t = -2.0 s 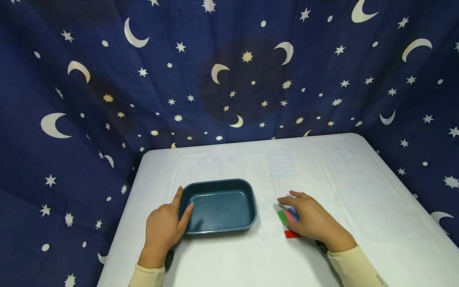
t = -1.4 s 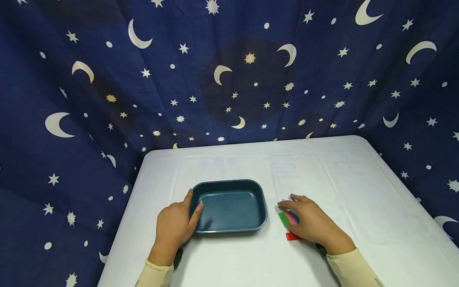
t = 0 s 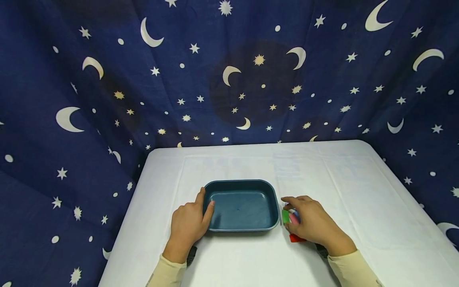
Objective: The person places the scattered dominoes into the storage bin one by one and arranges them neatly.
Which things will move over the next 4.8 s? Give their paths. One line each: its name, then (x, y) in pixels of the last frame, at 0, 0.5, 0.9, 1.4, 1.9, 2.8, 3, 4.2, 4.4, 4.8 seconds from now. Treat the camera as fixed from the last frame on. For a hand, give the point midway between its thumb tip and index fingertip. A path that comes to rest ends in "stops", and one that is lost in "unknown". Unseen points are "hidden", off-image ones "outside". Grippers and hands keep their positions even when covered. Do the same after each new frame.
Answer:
green domino: (285, 216) (287, 200) (275, 189) (250, 183) (224, 194) (215, 201) stops
right hand: (292, 212) (294, 196) (280, 186) (254, 182) (228, 193) (221, 204) (221, 204) (221, 209) (224, 205) (241, 196)

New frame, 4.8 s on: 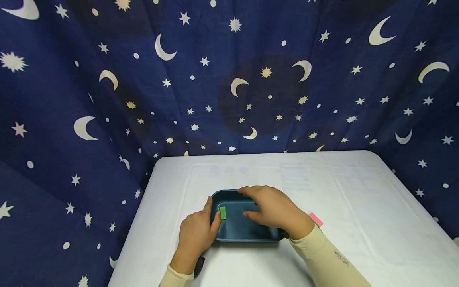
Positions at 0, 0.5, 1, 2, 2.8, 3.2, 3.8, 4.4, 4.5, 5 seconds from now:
right hand: (248, 204) (296, 208) (310, 214) (308, 225) (307, 228) (307, 228) (306, 228) (305, 228) stops

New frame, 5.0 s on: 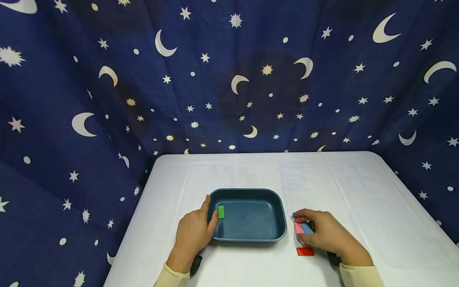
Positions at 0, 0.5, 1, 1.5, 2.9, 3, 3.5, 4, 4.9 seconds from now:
pink domino: (298, 228) (296, 216) (268, 199) (236, 203) (225, 213) stops
right hand: (303, 226) (299, 213) (272, 199) (240, 203) (229, 214) (230, 214) (241, 206) (281, 196) (309, 208)

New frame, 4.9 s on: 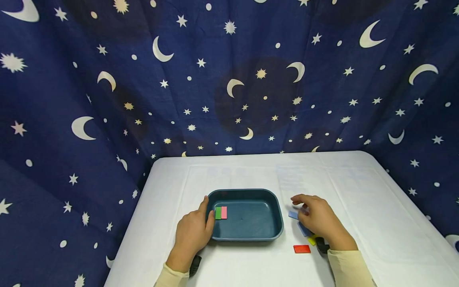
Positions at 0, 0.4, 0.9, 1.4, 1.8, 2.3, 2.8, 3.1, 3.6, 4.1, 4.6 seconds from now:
light blue domino: (294, 215) (295, 215) (295, 215) (294, 213) (293, 213) (294, 213) (294, 214) (294, 214) (293, 213) (291, 212) (289, 205)
right hand: (304, 207) (306, 211) (307, 213) (306, 213) (303, 213) (300, 213) (300, 214) (299, 214) (298, 212) (297, 210) (294, 203)

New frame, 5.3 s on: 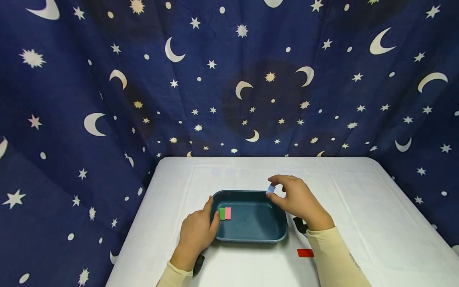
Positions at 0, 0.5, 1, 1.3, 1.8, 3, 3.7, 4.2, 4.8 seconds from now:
light blue domino: (270, 190) (243, 194) (233, 203) (233, 209) (233, 212) stops
right hand: (275, 189) (248, 194) (237, 206) (238, 211) (237, 214) (236, 213) (235, 213) (234, 211) (256, 203)

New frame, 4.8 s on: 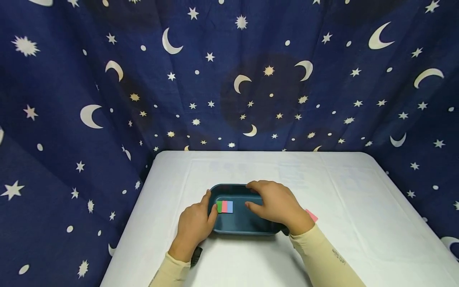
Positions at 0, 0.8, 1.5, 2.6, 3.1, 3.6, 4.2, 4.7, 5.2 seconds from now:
right hand: (253, 197) (303, 212) (312, 221) (312, 224) (312, 223) (312, 222) (307, 221) stops

